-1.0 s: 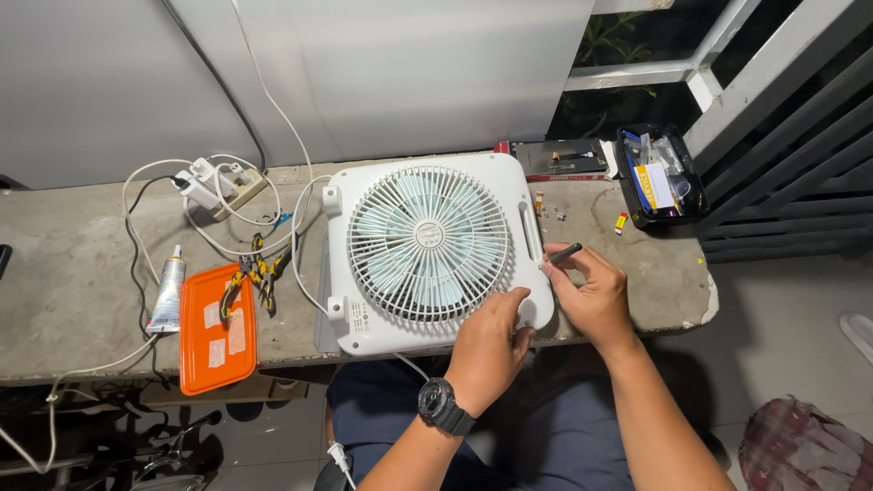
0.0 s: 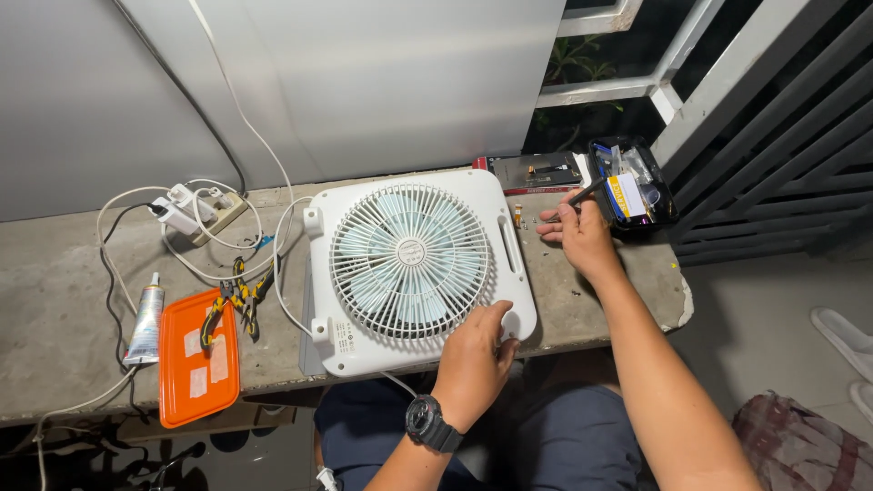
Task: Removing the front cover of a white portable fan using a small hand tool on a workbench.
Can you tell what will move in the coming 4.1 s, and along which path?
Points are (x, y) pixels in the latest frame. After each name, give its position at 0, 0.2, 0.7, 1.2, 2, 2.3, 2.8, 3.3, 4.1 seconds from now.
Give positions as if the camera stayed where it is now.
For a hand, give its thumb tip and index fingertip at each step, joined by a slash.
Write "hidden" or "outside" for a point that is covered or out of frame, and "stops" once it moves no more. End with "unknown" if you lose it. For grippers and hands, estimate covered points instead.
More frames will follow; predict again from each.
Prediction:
black-handled screwdriver: (581, 196) (580, 195) (606, 264) stops
right hand: (565, 204)/(562, 205) (565, 203)/(562, 202) (604, 283)/(613, 283) (576, 294)/(574, 293) (514, 205)/(507, 198) (549, 249)/(542, 220) (533, 230)/(531, 211) (519, 221)/(518, 214) (547, 243)/(528, 215)

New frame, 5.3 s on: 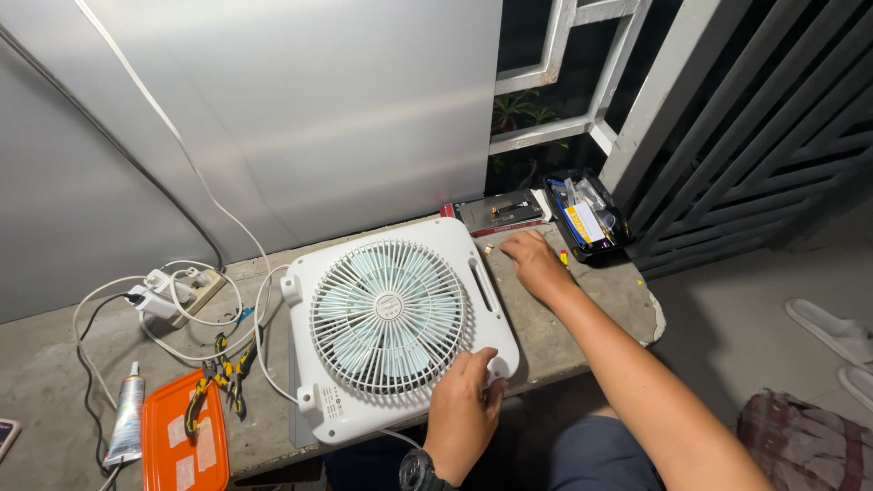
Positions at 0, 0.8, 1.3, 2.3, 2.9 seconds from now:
left hand: (497, 381)/(497, 354) (497, 382)/(497, 356) (383, 383)/(373, 371) (311, 388)/(288, 379) (308, 374)/(287, 366)
right hand: (522, 258)/(499, 246) (516, 252)/(512, 242) (502, 300)/(494, 292) (504, 312)/(500, 305) (501, 297)/(497, 297)

